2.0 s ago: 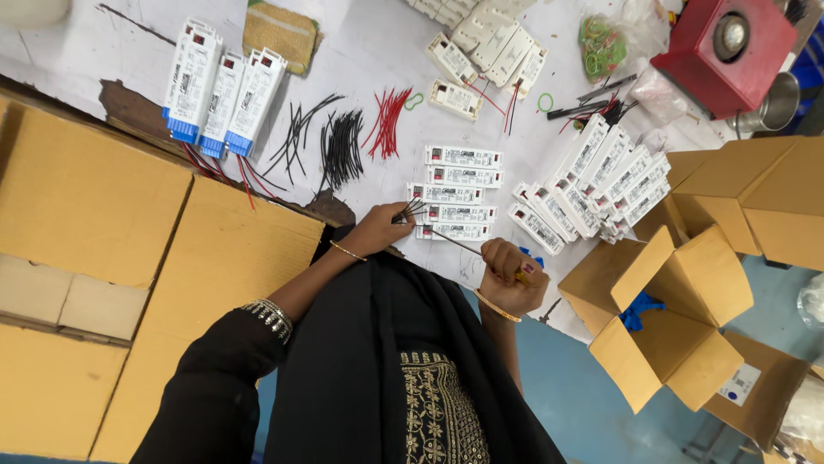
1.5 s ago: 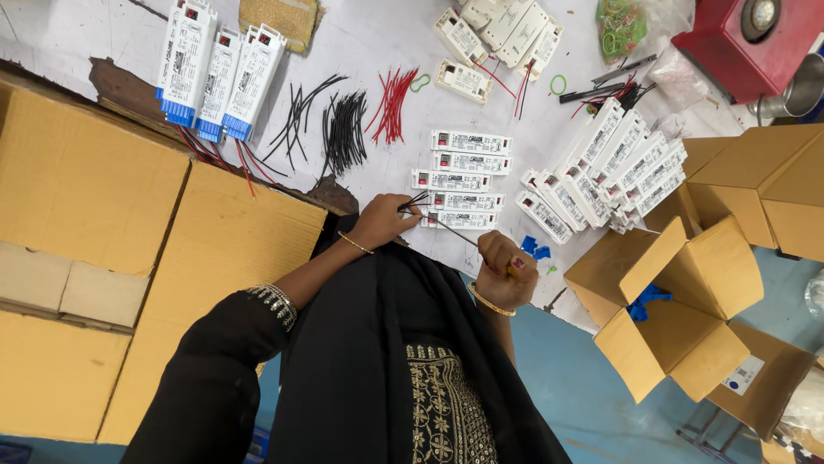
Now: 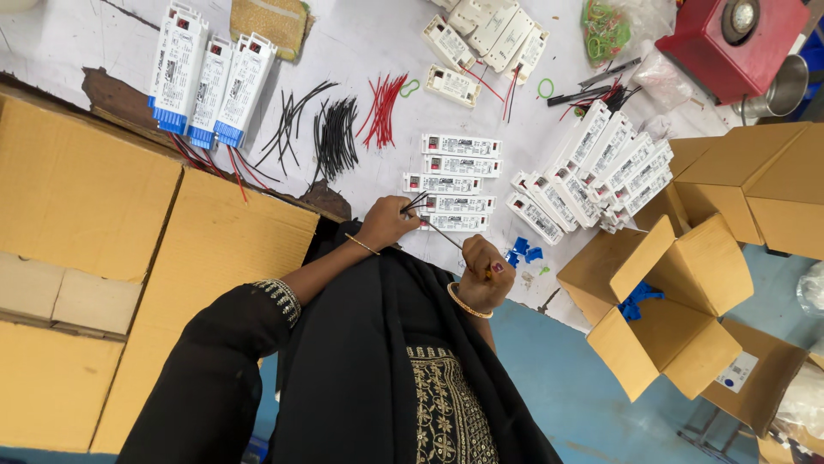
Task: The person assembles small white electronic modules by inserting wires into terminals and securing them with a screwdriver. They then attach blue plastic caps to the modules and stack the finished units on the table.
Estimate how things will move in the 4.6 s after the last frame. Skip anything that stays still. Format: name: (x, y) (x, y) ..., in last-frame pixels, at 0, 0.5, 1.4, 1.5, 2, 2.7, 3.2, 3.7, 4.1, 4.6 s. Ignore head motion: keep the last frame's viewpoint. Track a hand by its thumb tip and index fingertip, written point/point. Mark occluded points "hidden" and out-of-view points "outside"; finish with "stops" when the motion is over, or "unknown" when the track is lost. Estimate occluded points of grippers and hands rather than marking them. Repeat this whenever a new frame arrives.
yellow-handled screwdriver: (461, 249) (475, 242) (475, 227) (474, 226) (466, 224) (469, 222) (461, 189) (458, 186) stops
small bunch of black wires: (413, 202) (397, 178) (415, 184) (414, 184) (415, 188) (410, 187) (406, 153) (397, 153) (394, 156) (400, 160)
left hand: (417, 221)/(409, 221) (391, 187)/(390, 197) (423, 199)/(420, 194) (422, 199)/(419, 194) (421, 199)/(419, 195) (417, 191)/(416, 193) (402, 160)/(401, 152) (402, 168)/(400, 164) stops
right hand: (498, 265)/(486, 278) (519, 256)/(503, 268) (519, 237)/(504, 252) (518, 236)/(503, 251) (507, 235)/(492, 252) (511, 231)/(499, 246) (506, 190)/(492, 209) (501, 188)/(489, 207) (499, 190)/(486, 208) (492, 192)/(482, 211)

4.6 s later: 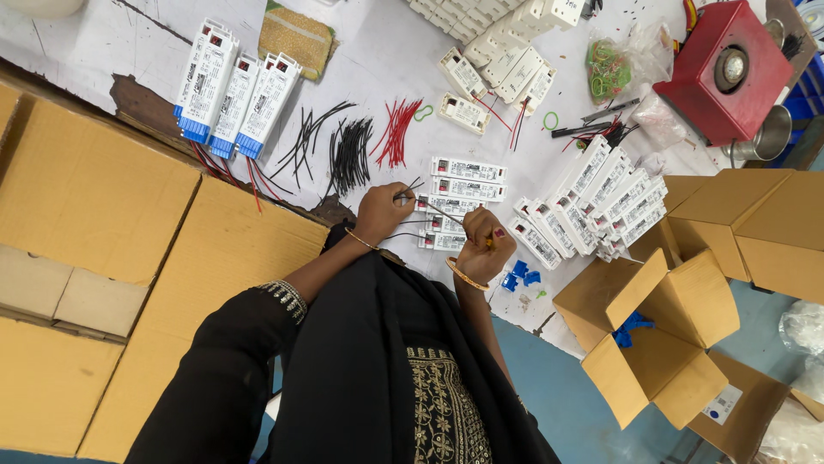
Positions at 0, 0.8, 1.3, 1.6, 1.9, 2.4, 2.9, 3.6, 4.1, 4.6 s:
yellow-handled screwdriver: (460, 223) (494, 202) (493, 198) (491, 198) (483, 193) (482, 191) (492, 174) (492, 164) stops
small bunch of black wires: (408, 189) (418, 149) (427, 166) (428, 170) (427, 170) (432, 171) (423, 141) (424, 146) (428, 148) (435, 150)
left hand: (412, 202)/(409, 198) (417, 156)/(416, 153) (432, 178)/(428, 174) (434, 178)/(433, 173) (431, 178)/(430, 174) (439, 175)/(436, 171) (424, 143)/(426, 140) (427, 148)/(426, 147) (433, 153)/(431, 150) (439, 152)/(434, 151)
right hand: (499, 230)/(487, 246) (538, 207)/(521, 224) (539, 203)/(521, 221) (535, 205)/(519, 222) (526, 202)/(511, 221) (525, 200)/(510, 219) (540, 177)/(523, 195) (538, 168)/(521, 188) stops

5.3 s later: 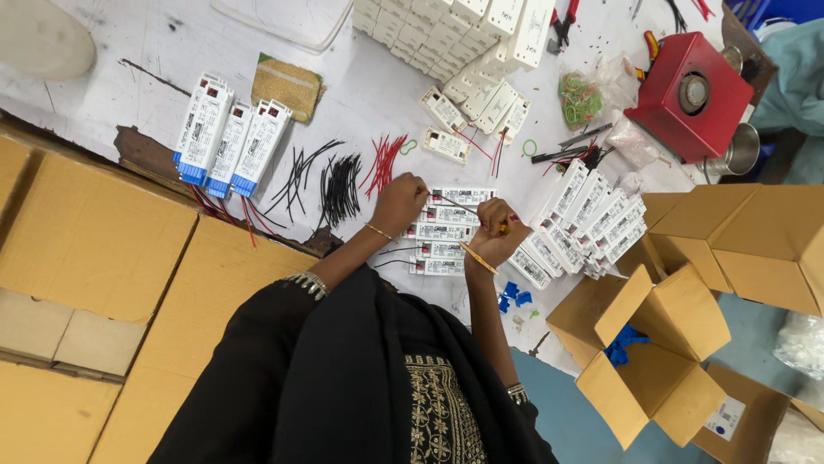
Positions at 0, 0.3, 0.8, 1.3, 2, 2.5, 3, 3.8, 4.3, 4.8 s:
yellow-handled screwdriver: (471, 211) (479, 214) (493, 221) (496, 216) (486, 206) (485, 202) (484, 203) (487, 207) (484, 204) (480, 205)
small bunch of red wires: (384, 159) (384, 159) (396, 156) (404, 141) (423, 178) (421, 174) (423, 174) (424, 176) (423, 176) (432, 173)
left hand: (425, 190)/(421, 191) (399, 166)/(374, 155) (387, 153)/(377, 153) (400, 148)/(396, 142) (426, 189)/(419, 189) (425, 190)/(423, 187) (427, 192)/(423, 190) (430, 191)/(427, 191) stops
right hand: (514, 216)/(501, 232) (522, 216)/(507, 232) (545, 227)/(526, 242) (547, 221)/(527, 236) (535, 207)/(517, 224) (532, 204)/(516, 221) (532, 204)/(516, 222) (533, 213)/(517, 229) (526, 207)/(511, 223) (524, 209)/(508, 225)

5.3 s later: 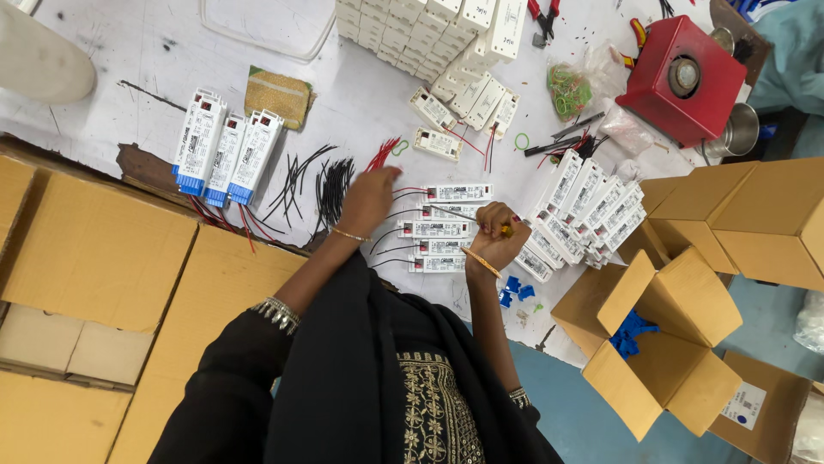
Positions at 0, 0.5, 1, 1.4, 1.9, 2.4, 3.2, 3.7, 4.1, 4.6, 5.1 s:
yellow-handled screwdriver: (470, 219) (467, 221) (464, 223) (461, 221) (463, 237) (447, 244) stops
small bunch of red wires: (391, 174) (412, 195) (410, 197) (412, 203) (402, 207) (389, 218) (387, 219) (387, 219) (388, 221) stops
left hand: (393, 176)/(398, 173) (415, 206)/(413, 206) (415, 206)/(411, 205) (419, 208)/(414, 209) (399, 203)/(401, 204) (393, 227)/(389, 218) (392, 225)/(392, 222) (393, 224)/(392, 221) (396, 225)/(391, 225) stops
right hand: (516, 218)/(501, 234) (512, 220)/(495, 236) (506, 220)/(491, 238) (502, 221)/(488, 240) (508, 235)/(493, 252) (487, 240)/(476, 258) (486, 240)/(474, 258) (487, 239)/(474, 256) (478, 244)/(469, 261) stops

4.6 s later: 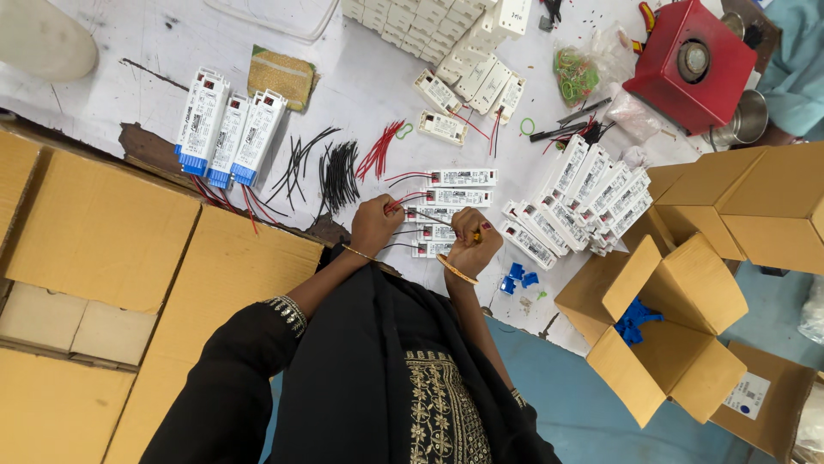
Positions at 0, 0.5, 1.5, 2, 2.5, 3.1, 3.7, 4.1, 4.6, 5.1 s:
yellow-handled screwdriver: (449, 224) (449, 225) (469, 245) (468, 247) (469, 248) (466, 247) (473, 260) (465, 266) (465, 266) (458, 268)
small bunch of red wires: (393, 205) (396, 206) (399, 203) (410, 221) (411, 221) (415, 225) (406, 222) (416, 234) (417, 243) (412, 246)
left hand: (401, 210)/(395, 211) (405, 212)/(398, 213) (405, 208)/(400, 203) (417, 228)/(415, 226) (418, 231)/(415, 230) (421, 231)/(417, 228) (404, 228)/(408, 221) (406, 247)/(413, 226) (413, 243)/(417, 242) (412, 245)/(408, 244)
right hand: (484, 225)/(475, 242) (483, 226)/(474, 244) (511, 246)/(499, 263) (512, 247)/(500, 265) (514, 248)/(502, 266) (508, 249)/(495, 265) (519, 262)/(504, 280) (509, 269)/(496, 284) (508, 270)/(496, 286) (496, 274)/(484, 289)

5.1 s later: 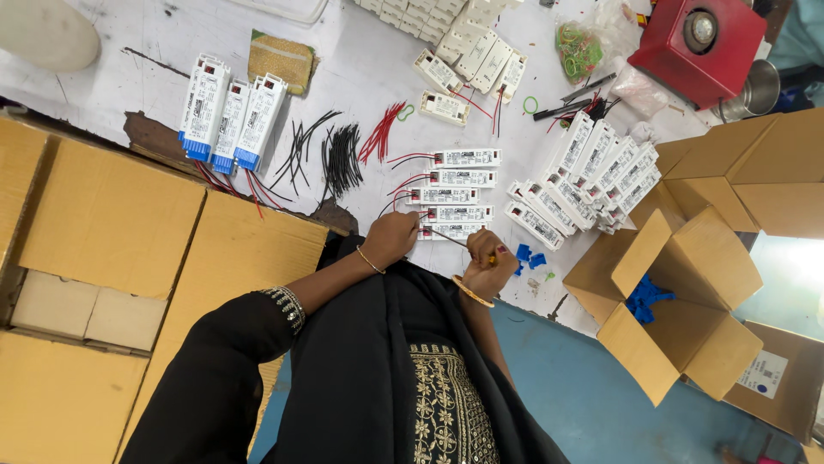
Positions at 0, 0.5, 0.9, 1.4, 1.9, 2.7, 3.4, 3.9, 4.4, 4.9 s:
yellow-handled screwdriver: (463, 245) (463, 243) (467, 247) (461, 246) (465, 240) (473, 228) (477, 214) (487, 212) (490, 207) (495, 205)
small bunch of red wires: (417, 228) (422, 230) (416, 229) (409, 228) (415, 227) (418, 220) (417, 213) (418, 209) (425, 206) (426, 203)
left hand: (417, 227)/(413, 227) (422, 228)/(415, 227) (423, 231)/(419, 228) (411, 228)/(408, 226) (416, 224)/(417, 224) (424, 222)/(422, 218) (425, 216)/(424, 210) (427, 213)/(424, 209) (433, 210)/(430, 206) (435, 207)/(432, 205)
right hand: (503, 249)/(491, 265) (501, 246)/(490, 263) (500, 249)/(486, 266) (481, 246)/(471, 265) (485, 239)/(478, 258) (488, 229)/(482, 247) (491, 221)/(487, 237) (499, 218)/(495, 233) (503, 213)/(498, 229) (508, 211)/(504, 226)

